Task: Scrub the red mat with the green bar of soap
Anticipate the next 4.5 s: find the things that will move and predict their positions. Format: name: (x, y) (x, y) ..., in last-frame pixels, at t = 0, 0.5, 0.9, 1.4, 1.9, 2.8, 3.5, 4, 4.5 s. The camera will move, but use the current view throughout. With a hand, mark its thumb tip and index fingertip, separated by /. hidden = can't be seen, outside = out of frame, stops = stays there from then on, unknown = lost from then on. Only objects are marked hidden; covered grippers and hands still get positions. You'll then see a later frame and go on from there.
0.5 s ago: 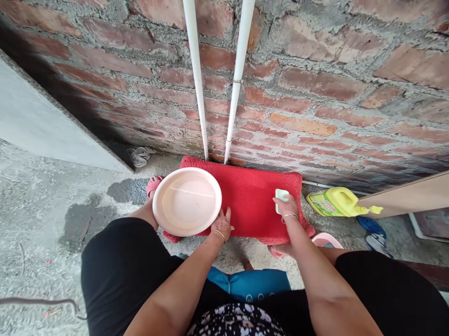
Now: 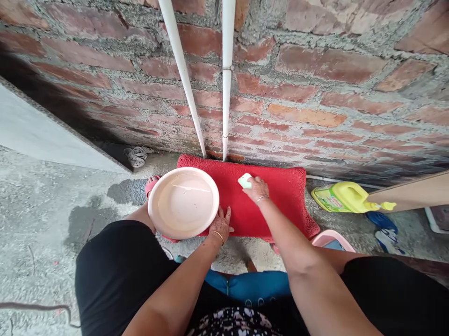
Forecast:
pale green bar of soap: (246, 181) (239, 177) (234, 173) (298, 187) (222, 169) (270, 201) (258, 216) (287, 226) (263, 224)
left hand: (232, 229)/(229, 207) (237, 224)/(234, 206) (240, 211)/(238, 197) (240, 211)/(238, 197) (239, 210)/(238, 197) (239, 210)/(238, 196) (223, 236)/(227, 218) (221, 246)/(227, 221) unknown

